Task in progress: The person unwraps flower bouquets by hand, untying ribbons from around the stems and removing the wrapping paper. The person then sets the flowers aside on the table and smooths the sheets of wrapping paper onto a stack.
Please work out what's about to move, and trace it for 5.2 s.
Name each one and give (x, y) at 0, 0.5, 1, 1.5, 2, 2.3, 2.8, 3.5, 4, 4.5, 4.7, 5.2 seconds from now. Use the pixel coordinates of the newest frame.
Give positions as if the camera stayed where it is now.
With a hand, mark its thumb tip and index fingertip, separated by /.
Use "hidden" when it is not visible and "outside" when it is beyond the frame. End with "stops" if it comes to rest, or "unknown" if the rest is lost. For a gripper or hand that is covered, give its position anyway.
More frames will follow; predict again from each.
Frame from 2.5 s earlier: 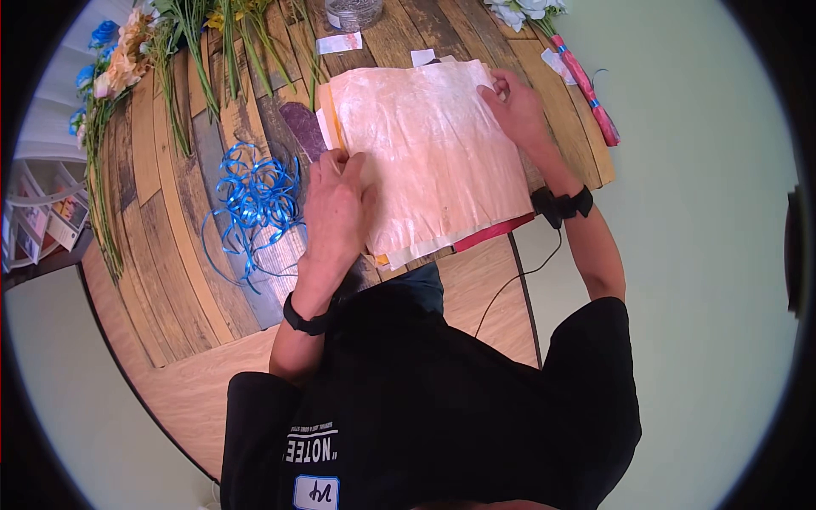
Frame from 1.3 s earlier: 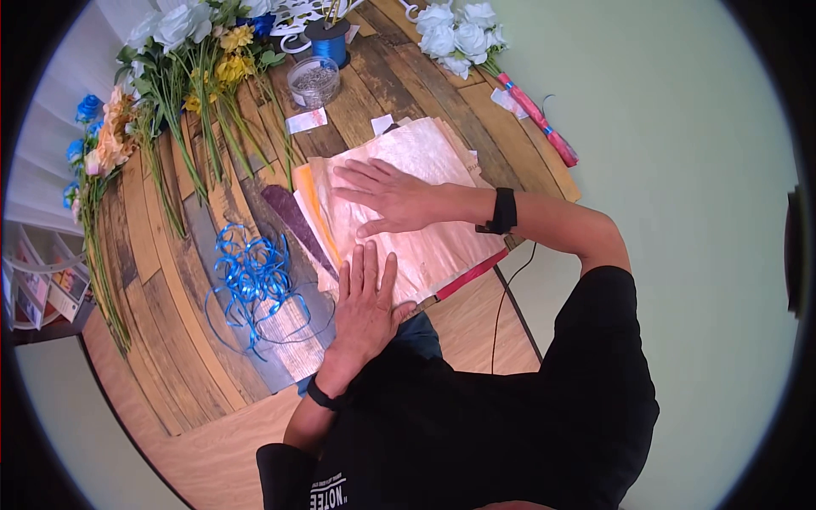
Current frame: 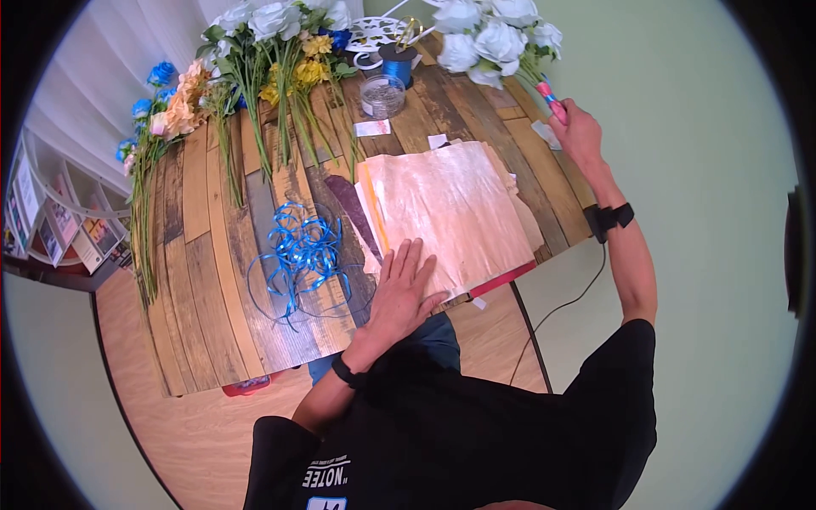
pale blue rose bouquet in red wrap: (541, 85) (349, 228) (243, 288) (244, 289) (266, 291) (266, 293) (260, 299) (274, 293) (272, 292) (275, 287) (265, 289) (270, 283)
blue curling ribbon: (548, 97) (361, 259) (249, 312) (247, 314) (263, 321) (262, 327) (265, 324) (275, 321) (273, 321) (270, 322) (266, 322) (261, 323)
blue curling ribbon: hidden hidden hidden (316, 367) (326, 371) (327, 375) (327, 378) (331, 375) (331, 375) (334, 370) stops
left hand: (444, 295)/(431, 257) (385, 297)/(366, 260) (275, 308)/(279, 293) (262, 321)/(272, 308) (285, 324)/(291, 319) (289, 325)/(295, 324) (283, 329)/(294, 328) (293, 328)/(299, 323) (289, 328)/(301, 326) (294, 323)/(301, 319) (288, 323)/(295, 320) (298, 321)/(301, 318)
right hand: (553, 119)/(562, 111) (376, 267)/(380, 250) (289, 334)/(274, 304) (262, 313)/(262, 291) (275, 306)/(276, 303) (288, 289)/(293, 290) (301, 291)/(300, 278) (293, 319)/(289, 308) (295, 316)/(293, 309) (297, 317)/(293, 306) (304, 310)/(298, 299) (299, 314)/(296, 299)

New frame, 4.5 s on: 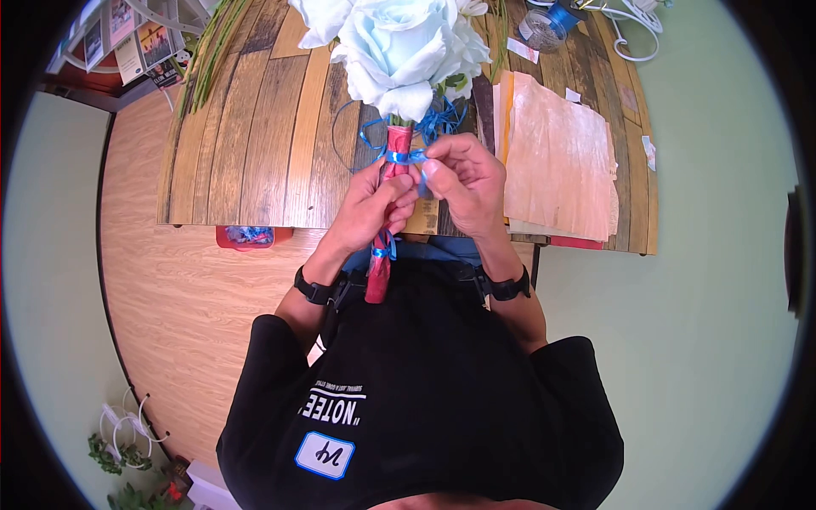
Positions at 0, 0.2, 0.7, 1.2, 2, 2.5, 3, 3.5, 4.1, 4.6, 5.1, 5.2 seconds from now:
pale blue rose bouquet in red wrap: (400, 129) (388, 125) (399, 122) (413, 121) (392, 108) (394, 111) (391, 122) (416, 124) (437, 129) (458, 137) (450, 130) (452, 132)
blue curling ribbon: (404, 157) (399, 154) (401, 150) (406, 147) (401, 133) (394, 143) (404, 152) (418, 154) (435, 156) (439, 157) (444, 158) (446, 162)
blue curling ribbon: (381, 252) (379, 250) (385, 246) (387, 243) (390, 238) (389, 246) (395, 244) (399, 253) hidden hidden (410, 250) (412, 252)
left hand: (406, 176)/(415, 176) (400, 173)/(407, 174) (414, 176)/(416, 175) (419, 167)/(406, 154) (412, 157)/(414, 154) (409, 166)/(416, 161) (407, 169)/(412, 163) (427, 177)/(427, 173) (441, 177)/(430, 165) (444, 185)/(442, 166) (462, 188)/(455, 157) (464, 191)/(458, 153)
right hand: (429, 169)/(430, 155) (443, 165)/(441, 149) (439, 165)/(450, 147) (408, 165)/(425, 148) (467, 126)/(464, 123) (456, 139)/(461, 128) (414, 164)/(426, 151) (435, 167)/(443, 157) (444, 172)/(449, 158) (442, 159)/(445, 136) (460, 179)/(466, 163) (454, 177)/(462, 158)

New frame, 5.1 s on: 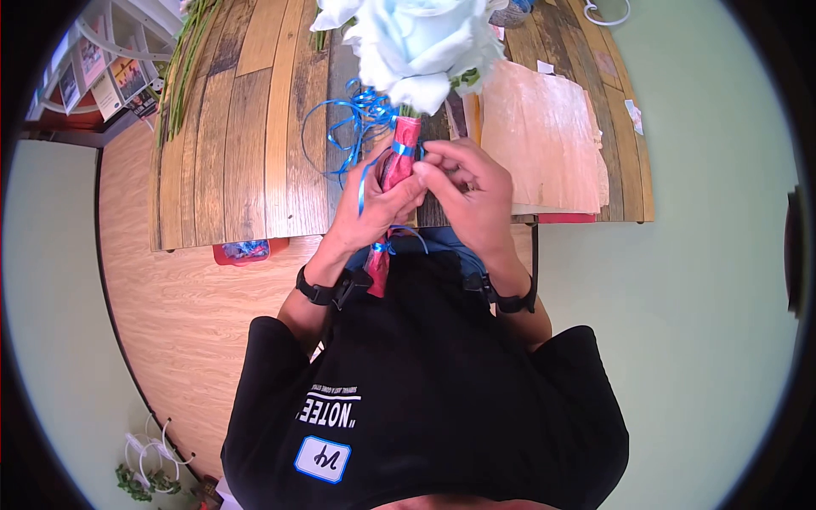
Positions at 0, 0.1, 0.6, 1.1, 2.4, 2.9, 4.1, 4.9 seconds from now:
pale blue rose bouquet in red wrap: (408, 120) (409, 122) (411, 123) (402, 118) (398, 116) (398, 115) (370, 104) (386, 104)
blue curling ribbon: (403, 149) (405, 153) (404, 150) (398, 142) (392, 142) (396, 143) (377, 139) (388, 149)
left hand: (427, 177)/(418, 146) (428, 180)/(420, 143) (431, 188)/(424, 165) (420, 186)/(417, 191) (419, 178)/(376, 108) (418, 182)/(377, 111) (401, 166)/(355, 104) (414, 165)/(349, 101)
right hand: (422, 168)/(427, 151) (415, 167)/(421, 147) (416, 170)/(423, 163) (439, 141)/(444, 138) (413, 146)/(415, 133) (407, 155)/(417, 135) (501, 103)/(526, 83) (401, 164)/(407, 146)

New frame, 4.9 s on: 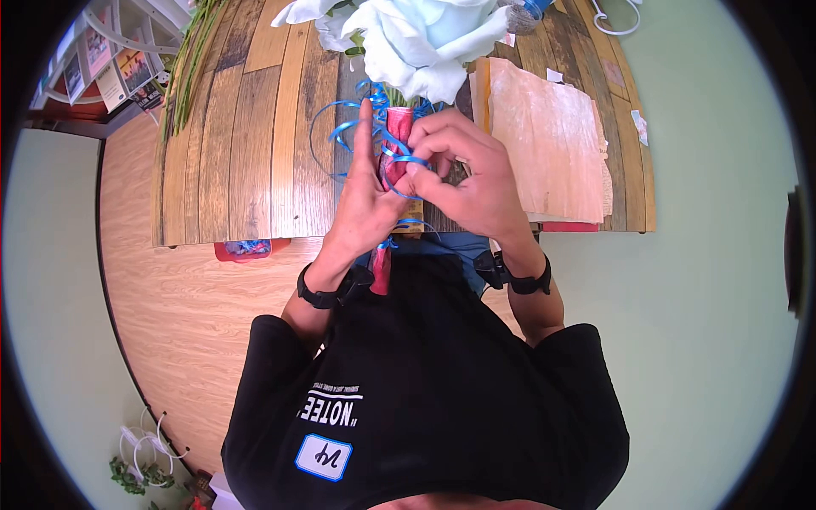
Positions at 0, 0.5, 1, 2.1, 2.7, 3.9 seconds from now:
pale blue rose bouquet in red wrap: (399, 110) (383, 103) (360, 99) (211, 130) (221, 146) (258, 123)
blue curling ribbon: (402, 156) (429, 135) (462, 105) (626, 39) (363, 88) hidden
blue curling ribbon: (385, 242) (375, 238) (366, 235) (278, 226) (292, 237) (334, 235)
left hand: (426, 172)/(361, 104) (411, 166)/(354, 105) (394, 158)/(343, 102) (251, 149)/(244, 143) (254, 161)/(244, 138) (281, 150)/(292, 119)
right hand: (414, 172)/(421, 154) (513, 136)/(508, 121) (626, 127)/(627, 101) (685, 28)/(682, 10) (366, 68)/(365, 66) (341, 231)/(347, 216)

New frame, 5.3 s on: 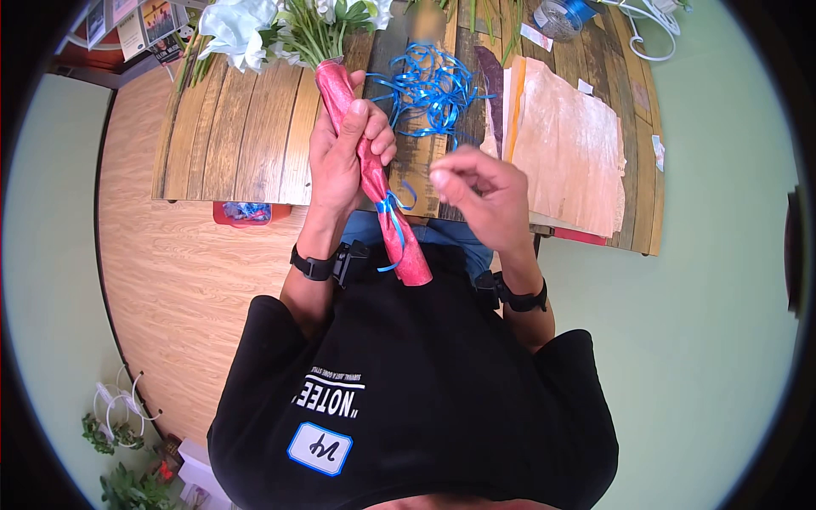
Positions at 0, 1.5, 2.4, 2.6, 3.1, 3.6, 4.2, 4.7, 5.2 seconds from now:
pale blue rose bouquet in red wrap: (329, 66) (359, 59) (345, 56) (347, 55) (330, 47) (329, 48) (312, 44) (350, 42) (340, 40)
blue curling ribbon: (388, 205) (390, 210) (393, 200) (395, 202) (380, 197) (399, 194) (380, 179) (409, 190) (408, 198)
left hand: (357, 103)/(363, 76) (372, 97)/(387, 70) (374, 94)/(377, 67) (371, 93)/(375, 66) (345, 82)/(361, 54) (366, 84)/(364, 58) (347, 75)/(348, 51) (392, 82)/(383, 52) (377, 73)/(376, 50)
right hand: (444, 172)/(441, 164) (414, 201)/(418, 195) (404, 211)/(407, 197) (407, 215)/(411, 203) (436, 229)/(440, 227) (416, 213)/(425, 202) (480, 218)/(477, 212) (414, 211)/(422, 185) (436, 235)/(446, 224)

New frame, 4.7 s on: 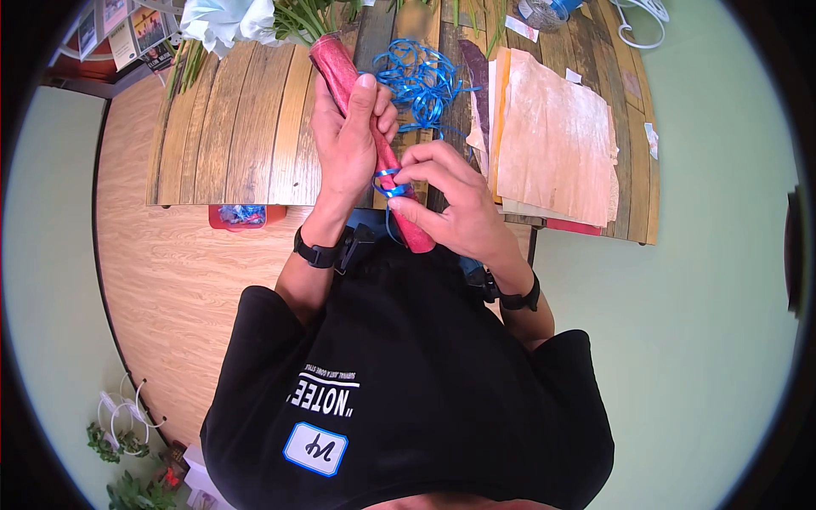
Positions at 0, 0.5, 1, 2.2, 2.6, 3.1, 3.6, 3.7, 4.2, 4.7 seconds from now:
pale blue rose bouquet in red wrap: (325, 41) (317, 39) (292, 30) (210, 42) (197, 67) (244, 76) (443, 85) (464, 95) (501, 96) (442, 79)
blue curling ribbon: (390, 184) (390, 191) (378, 170) (418, 222) (428, 92) (399, 61) hidden hidden hidden hidden
left hand: (367, 76)/(359, 49) (354, 69)/(353, 47) (324, 52)/(327, 35) (244, 42)/(244, 34) (234, 70)/(228, 55) (283, 92)/(275, 71) (435, 140)/(407, 72) (455, 154)/(430, 79) (448, 169)/(460, 142) (401, 154)/(412, 149)
right hand: (397, 204)/(403, 178) (419, 227)/(429, 216) (446, 197)/(447, 164) (441, 215)/(444, 204) (436, 71)/(438, 64) (403, 51)/(417, 42) (398, 96)/(421, 104) (429, 91)/(438, 103) (484, 88)/(474, 111) (423, 77)/(423, 110)

